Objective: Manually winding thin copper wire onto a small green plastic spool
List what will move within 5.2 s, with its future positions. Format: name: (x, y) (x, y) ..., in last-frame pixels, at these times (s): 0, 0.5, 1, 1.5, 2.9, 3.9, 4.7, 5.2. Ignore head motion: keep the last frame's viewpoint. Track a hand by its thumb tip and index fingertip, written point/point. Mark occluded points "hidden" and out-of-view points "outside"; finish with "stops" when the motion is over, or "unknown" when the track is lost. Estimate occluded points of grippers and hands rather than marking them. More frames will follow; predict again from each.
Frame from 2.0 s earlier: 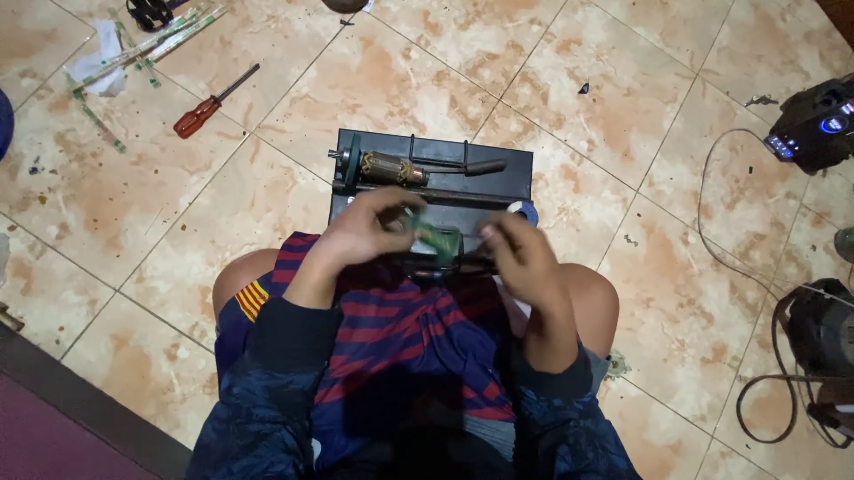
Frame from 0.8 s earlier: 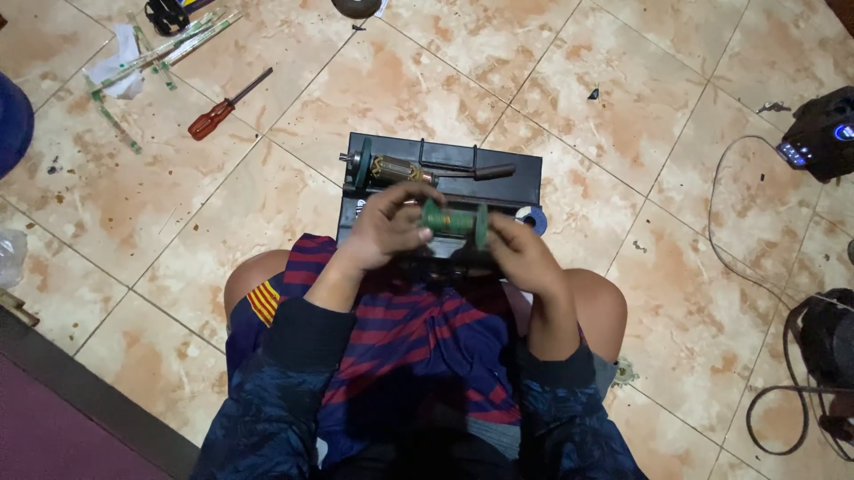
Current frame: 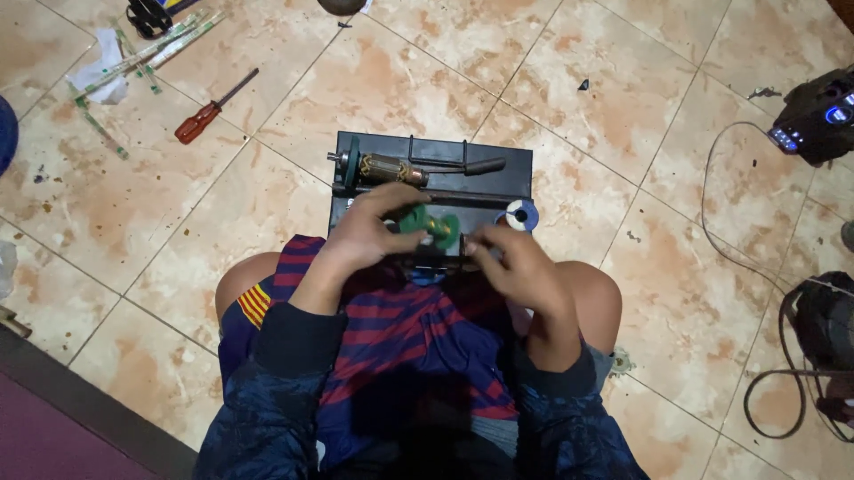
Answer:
green plastic spool: (432, 227) (435, 227) (428, 192) (439, 232) (432, 208) (440, 241) (434, 225) (443, 239)
thin copper wire: (439, 229) (443, 230) (441, 193) (455, 237) (447, 210) (453, 248) (451, 232) (457, 244)
left hand: (424, 240)/(426, 200) (431, 236)/(431, 199) (413, 209)/(404, 170) (418, 235)/(425, 194) (422, 222)/(415, 184) (424, 250)/(431, 212) (415, 233)/(419, 189) (426, 253)/(433, 214)
right hand: (472, 251)/(469, 249) (466, 271)/(470, 270) (458, 245)/(451, 253) (473, 236)/(465, 241) (472, 262)/(467, 265) (484, 217)/(475, 220) (464, 231)/(462, 234) (477, 225)/(472, 228)

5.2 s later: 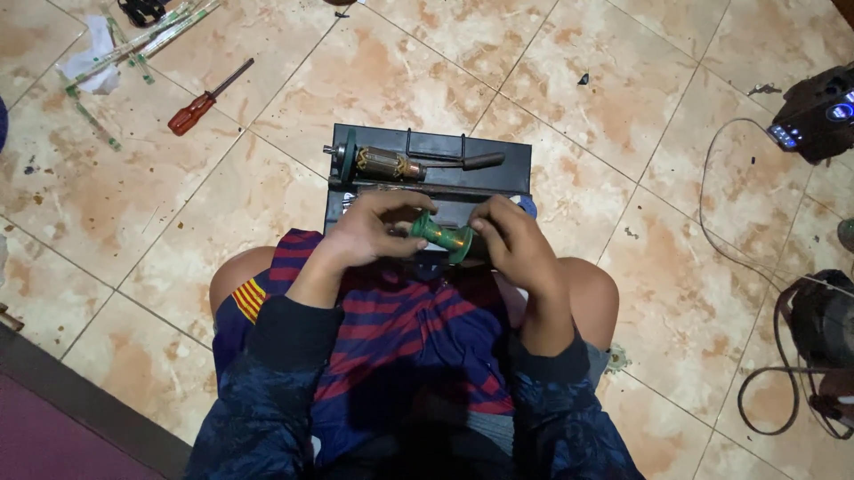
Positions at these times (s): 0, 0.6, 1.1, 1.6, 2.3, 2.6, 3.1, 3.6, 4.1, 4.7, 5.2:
green plastic spool: (442, 236) (435, 214) (441, 234) (432, 206) (433, 231) (428, 211) (442, 244) (445, 250) (434, 210) (449, 254) (436, 211)
thin copper wire: (455, 241) (447, 217) (454, 239) (450, 208) (450, 236) (444, 211) (459, 248) (461, 253) (451, 209) (465, 258) (456, 211)
left hand: (424, 250)/(432, 211) (427, 229)/(425, 189) (425, 245)/(429, 204) (421, 223)/(418, 182) (416, 245)/(416, 203) (419, 233)/(415, 192) (424, 259)/(435, 227) (425, 265)/(435, 234) (422, 236)/(421, 203) (428, 269)/(440, 241) (424, 236)/(418, 196)
right hand: (476, 222)/(471, 225) (465, 257)/(468, 259) (469, 219)/(462, 219) (470, 246)/(470, 245) (459, 233)/(448, 233) (449, 260)/(446, 269) (477, 230)/(473, 234) (472, 225)/(469, 229) (455, 258)/(452, 264) (476, 235)/(476, 235) (458, 242)/(444, 243)

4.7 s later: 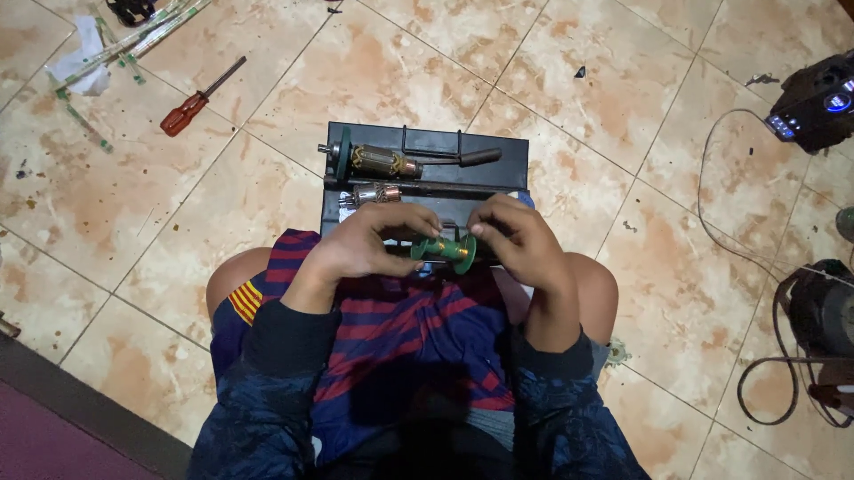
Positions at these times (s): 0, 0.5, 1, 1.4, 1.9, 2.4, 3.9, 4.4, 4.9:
green plastic spool: (444, 249) (431, 205) (442, 237) (442, 244) (422, 194) (437, 236) (435, 244) stops
thin copper wire: (460, 252) (451, 205) (457, 241) (458, 248) (438, 192) (451, 241) (448, 251) stops
left hand: (423, 264)/(435, 236) (418, 231)/(412, 190) (427, 254)/(431, 216) (421, 259)/(430, 220) (413, 217)/(404, 172) (426, 250)/(434, 214) (421, 252)/(434, 218) (418, 252)/(429, 220) (416, 249)/(424, 217)
right hand: (472, 229)/(472, 229) (454, 236)/(439, 237) (471, 229)/(467, 233) (471, 221)/(470, 228) (451, 231)/(444, 235) (466, 234)/(461, 232) (467, 241)/(461, 236) (462, 229)/(459, 219) (456, 229)/(450, 218)

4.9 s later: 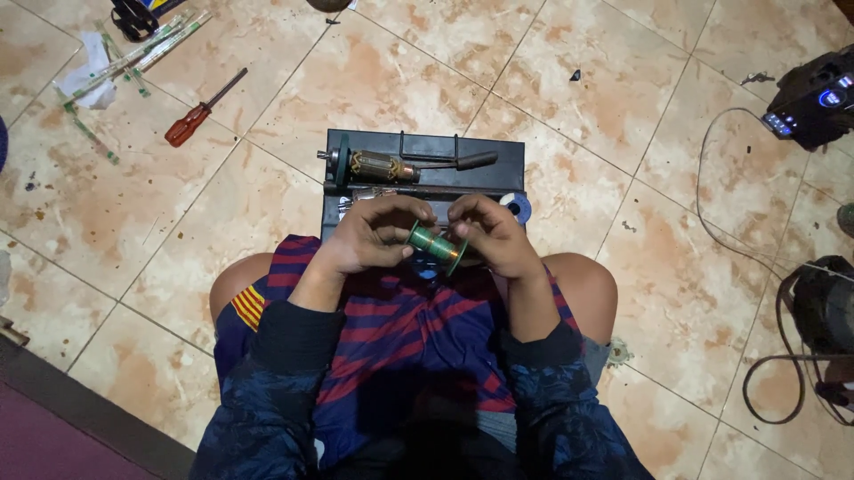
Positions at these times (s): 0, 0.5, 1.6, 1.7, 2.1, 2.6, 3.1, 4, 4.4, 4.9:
green plastic spool: (436, 247) (436, 245) (422, 216) (425, 223) (431, 234) (433, 245) (419, 199) (439, 252) (439, 249) (439, 201)
thin copper wire: (452, 253) (453, 252) (439, 219) (442, 227) (445, 240) (449, 252) (436, 198) (453, 256) (457, 253) (448, 196)
left hand: (416, 251)/(422, 219) (418, 253)/(423, 218) (416, 231)/(412, 194) (416, 234)/(415, 198) (417, 243)/(419, 208) (418, 253)/(423, 216) (412, 222)/(401, 181) (420, 266)/(437, 243) (419, 259)/(423, 228) (439, 236)/(424, 228)
right hand: (455, 231)/(449, 221) (455, 228)/(451, 220) (465, 233)/(458, 230) (465, 231)/(458, 233) (464, 228)/(457, 233) (463, 226)/(458, 227) (451, 244)/(445, 247) (464, 241)/(460, 242) (468, 229)/(463, 236) (456, 213)/(448, 206)

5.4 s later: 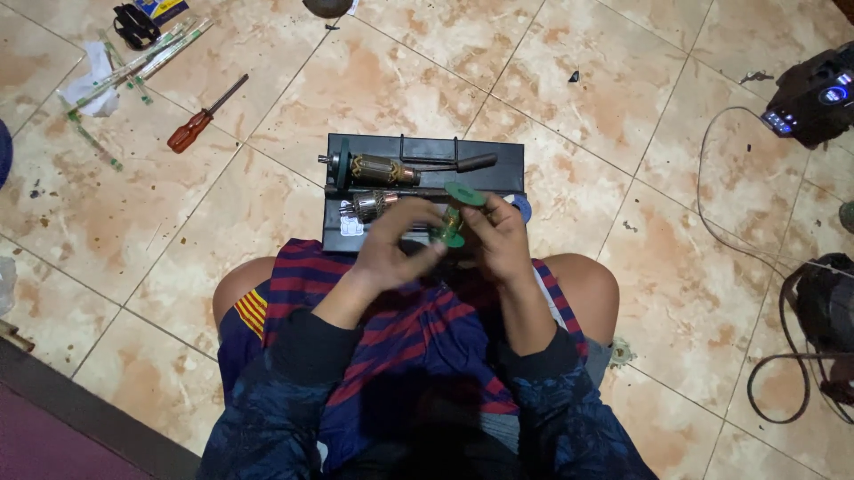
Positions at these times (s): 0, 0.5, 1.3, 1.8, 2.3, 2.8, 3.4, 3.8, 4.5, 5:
green plastic spool: (454, 219) (442, 244) (442, 237) (440, 235) (445, 211) (457, 202) (452, 201) (447, 196) (434, 240) (449, 207)
thin copper wire: (456, 212) hidden hidden hidden (440, 211) (440, 206) (435, 204) (430, 202) (434, 206) (437, 210)
left hand: (446, 248)/(440, 228) (435, 237)/(438, 221) (431, 226)/(440, 208) (437, 237)/(443, 216) (433, 235)/(438, 189) (439, 229)/(439, 187) (432, 228)/(429, 182) (428, 222)/(423, 178) (428, 252)/(436, 218) (428, 232)/(429, 189)
right hand: (465, 207)/(464, 203) (444, 229)/(450, 235) (440, 243)/(444, 235) (442, 241)/(443, 227) (445, 228)/(446, 204) (449, 221)/(445, 221) (444, 224)/(440, 222) (444, 225)/(438, 228) (449, 239)/(446, 237) (443, 233)/(439, 226)

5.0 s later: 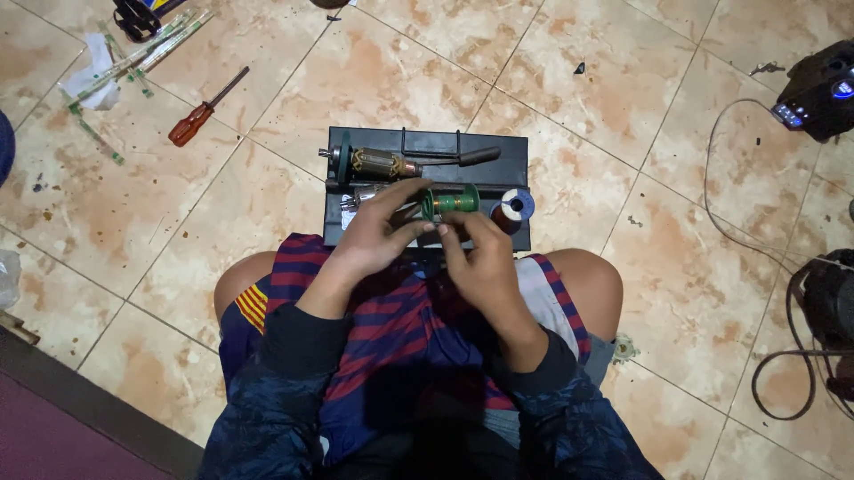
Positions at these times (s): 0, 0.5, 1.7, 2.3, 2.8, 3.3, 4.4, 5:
green plastic spool: (450, 201) (446, 199) (446, 212) (444, 197) (437, 195) (448, 247) (435, 227) (445, 208)
thin copper wire: (438, 204) (430, 200) hidden (427, 197) (419, 195) (441, 242) (438, 227) (431, 209)
left hand: (429, 227)/(430, 183) (429, 222)/(423, 178) (427, 233)/(439, 191) (423, 222)/(421, 175) (413, 215)/(414, 175) (428, 258)/(440, 221) (425, 246)/(435, 208) (420, 226)/(422, 184)
right hand: (444, 227)/(440, 221) (439, 225)/(432, 223) (456, 217)/(447, 219) (441, 228)/(431, 227) (432, 229)/(424, 225) (457, 211)/(454, 209) (449, 222)/(442, 218) (430, 232)/(428, 226)

